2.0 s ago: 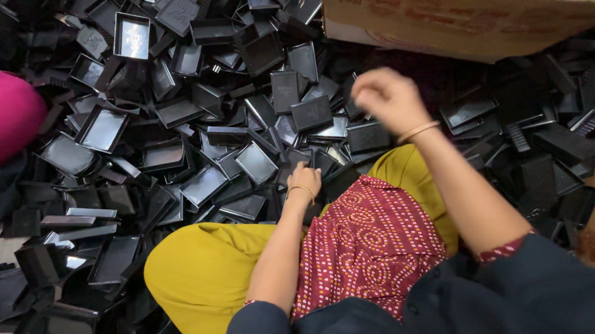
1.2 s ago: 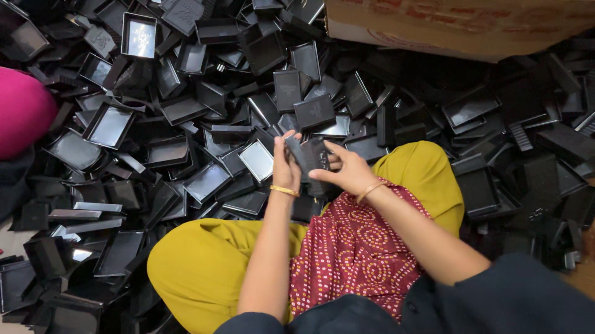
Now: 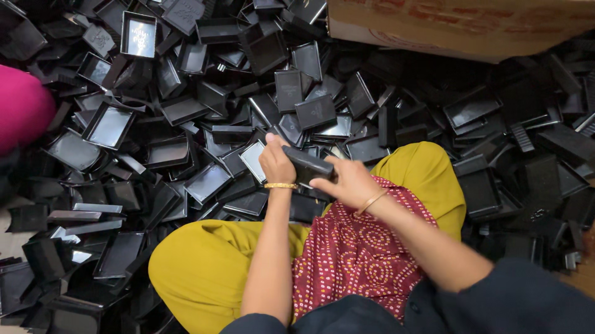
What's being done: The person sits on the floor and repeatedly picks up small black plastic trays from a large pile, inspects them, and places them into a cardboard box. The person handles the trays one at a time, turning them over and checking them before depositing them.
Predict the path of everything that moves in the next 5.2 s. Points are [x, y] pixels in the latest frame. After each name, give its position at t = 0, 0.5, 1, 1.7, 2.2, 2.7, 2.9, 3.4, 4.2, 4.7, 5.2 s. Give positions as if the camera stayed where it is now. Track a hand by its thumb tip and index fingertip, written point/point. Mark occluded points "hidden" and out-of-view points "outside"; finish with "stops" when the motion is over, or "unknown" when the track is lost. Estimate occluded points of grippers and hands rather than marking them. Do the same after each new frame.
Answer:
black plastic tray: hidden hidden hidden hidden hidden hidden [284, 157] [290, 159] [276, 164] [295, 180] [369, 28]
black plastic tray lid: hidden hidden hidden hidden hidden hidden hidden [337, 137] [298, 145] [299, 181] [373, 28]
embossed black plastic tray lid: [183, 12] [183, 12] [183, 12] [183, 12] [183, 16] [195, 94] stops
left hand: [270, 136]/[288, 148] [298, 118]/[296, 110] [293, 71]/[293, 43] [305, 188]/[305, 168] [224, 61]/[198, 41] [275, 161]/[257, 140] [286, 172]/[262, 151] [296, 172]/[272, 144] [242, 145]/[268, 125] [259, 143]/[279, 151] [264, 148]/[262, 149]
right hand: [311, 183]/[323, 167] [374, 18]/outside [374, 38]/[393, 16] [360, 38]/[374, 20] [363, 50]/[380, 34] [346, 48]/[356, 26] [343, 56]/[354, 16] [323, 169]/[324, 141] [303, 171]/[307, 136] [301, 178]/[291, 169] [377, 54]/[370, 50]

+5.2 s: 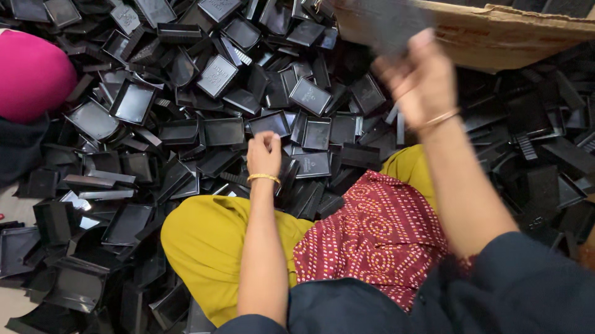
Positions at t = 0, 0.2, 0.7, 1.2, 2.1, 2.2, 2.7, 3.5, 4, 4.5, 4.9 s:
black plastic tray: hidden hidden [291, 162] [282, 145] [307, 148] [310, 149] [311, 161] hidden hidden hidden hidden
black plastic tray lid: [311, 164] [311, 164] [316, 170] [314, 159] [319, 151] [316, 150] [315, 157] hidden hidden hidden hidden
black plastic tray: hidden hidden hidden hidden hidden hidden hidden [298, 174] [309, 153] [309, 154] [319, 172]
black plastic tray lid: hidden hidden hidden hidden hidden hidden hidden [347, 168] [335, 162] [329, 155] [323, 175]
left hand: [275, 136]/[273, 137] [287, 155]/[272, 150] [302, 162]/[279, 151] [264, 132]/[254, 126] [291, 139]/[304, 126] [293, 137]/[307, 127] [287, 133]/[287, 150] [314, 186]/[310, 183] [309, 151]/[300, 147] [292, 133]/[308, 118] [301, 137]/[320, 142]
right hand: [396, 48]/[389, 45] [361, 105]/[358, 97] [324, 187]/[319, 162] [318, 180]/[316, 149] [313, 173]/[325, 144] [315, 171]/[321, 147] [321, 156]/[325, 142] [356, 163]/[356, 155] [332, 168]/[345, 157] [322, 160]/[343, 130] [313, 175]/[318, 175]

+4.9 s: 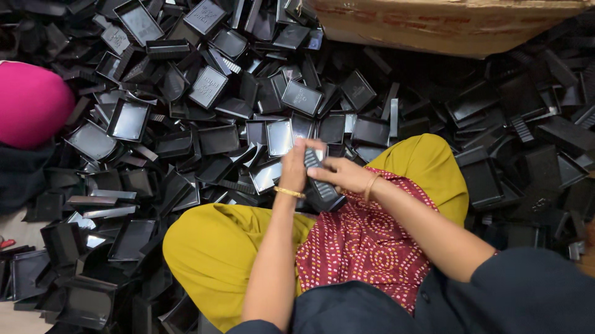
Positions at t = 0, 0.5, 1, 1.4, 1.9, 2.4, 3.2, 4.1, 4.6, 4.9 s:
black plastic tray: [316, 173] [348, 44] hidden hidden hidden hidden hidden hidden hidden hidden
black plastic tray lid: [321, 174] [351, 44] hidden hidden hidden hidden hidden hidden hidden hidden
black plastic tray: hidden hidden [315, 172] [293, 160] [298, 164] [291, 152] hidden hidden hidden hidden
black plastic tray lid: [371, 131] [371, 131] [367, 130] [304, 154] [303, 164] [294, 149] hidden hidden hidden hidden
black plastic tray: hidden hidden hidden hidden hidden hidden [244, 182] [296, 155] [301, 170] [300, 166]
black plastic tray lid: hidden hidden hidden hidden hidden hidden [342, 156] [323, 141] [305, 170] [303, 166]
left hand: [296, 139]/[315, 142] [308, 154]/[310, 155] [326, 176]/[319, 159] [267, 140]/[287, 133] [274, 137]/[297, 136] [256, 139]/[267, 147] [251, 185]/[247, 184] [270, 138]/[289, 127] [271, 136]/[293, 147] [264, 136]/[283, 148]
right hand: [310, 176]/[316, 175] [364, 86]/[361, 82] [357, 148]/[345, 119] [310, 171]/[317, 154] [312, 184]/[311, 162] [315, 149]/[325, 136] [339, 153]/[343, 142] [315, 164]/[327, 122] [312, 175]/[307, 172] [313, 179]/[320, 162]

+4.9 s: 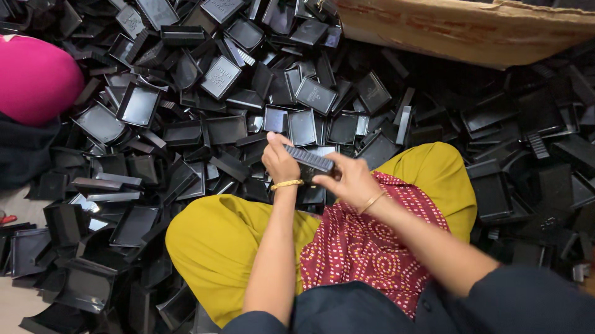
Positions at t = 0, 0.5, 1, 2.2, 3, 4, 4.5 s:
black plastic tray: hidden [179, 133] [179, 133] [290, 130] [318, 154] hidden hidden
black plastic tray lid: hidden [293, 169] [296, 179] [352, 131] [325, 153] hidden hidden
black plastic tray: hidden hidden hidden [310, 112] [310, 112] [312, 118] [289, 123]
black plastic tray lid: hidden hidden hidden [330, 103] [330, 103] [330, 103] [326, 117]
left hand: [273, 130]/[291, 144] [220, 154]/[184, 151] [220, 156]/[191, 151] [259, 135]/[268, 111] [296, 131]/[318, 124] [315, 111]/[300, 107] [292, 135]/[283, 115]
right hand: [319, 178]/[327, 160] [409, 100]/[391, 96] [320, 198]/[305, 179] [374, 139]/[370, 130] [323, 172]/[333, 140] [446, 51]/[427, 43] [320, 140]/[335, 109]

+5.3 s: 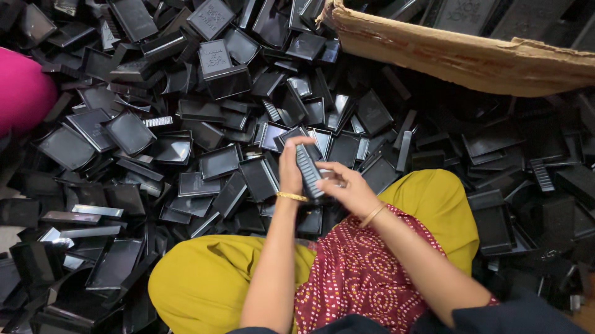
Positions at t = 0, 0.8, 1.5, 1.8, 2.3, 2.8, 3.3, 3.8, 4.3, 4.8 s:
black plastic tray: [258, 178] [261, 157] [302, 157] [315, 180] [320, 174] [320, 183] hidden hidden hidden hidden
black plastic tray lid: hidden [299, 148] [350, 150] [324, 171] [323, 170] [318, 177] hidden hidden hidden hidden
black plastic tray: hidden hidden hidden hidden hidden [335, 172] [335, 172] [311, 166] [335, 168] [344, 168]
black plastic tray lid: hidden hidden hidden hidden hidden [367, 185] [367, 185] [362, 159] [348, 159] [340, 162]
left hand: [286, 141]/[306, 142] [266, 138]/[253, 133] [295, 149]/[289, 139] [307, 156]/[311, 149] [289, 145]/[314, 142] [285, 148]/[299, 160] [308, 138]/[300, 130] [297, 156]/[291, 152] [305, 140]/[319, 134] [316, 147]/[335, 140]
right hand: [319, 185]/[316, 166] [369, 120]/[369, 97] [366, 164]/[365, 143] [333, 182]/[334, 158] [326, 194]/[334, 161] [321, 201]/[325, 182] [393, 135]/[391, 116] [354, 183]/[372, 144] [335, 174]/[352, 146] [330, 179]/[347, 152]

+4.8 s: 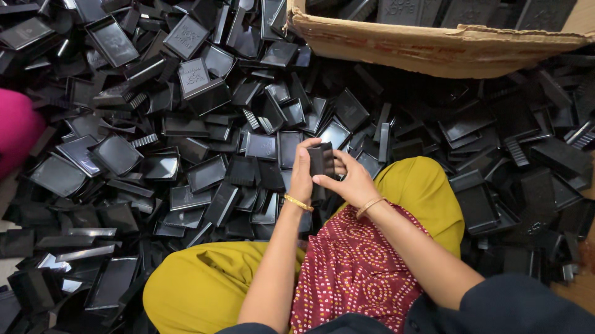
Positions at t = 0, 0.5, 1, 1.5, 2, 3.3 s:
black plastic tray: [317, 165] [307, 182] hidden hidden hidden hidden
black plastic tray lid: [323, 162] [311, 179] hidden hidden hidden hidden
black plastic tray: [242, 170] [242, 170] [241, 168] [265, 160] [289, 152] hidden
black plastic tray lid: hidden hidden [301, 182] [306, 185] [303, 148] hidden
left hand: [300, 150]/[318, 142] [278, 148]/[294, 162] [236, 154]/[226, 153] [262, 161]/[258, 151] [271, 146]/[281, 127] [309, 187]/[296, 164]
right hand: [317, 180]/[331, 152] [310, 202]/[316, 181] [418, 66]/[396, 70] [325, 201]/[320, 177] [302, 180]/[315, 140] [369, 152]/[373, 106]

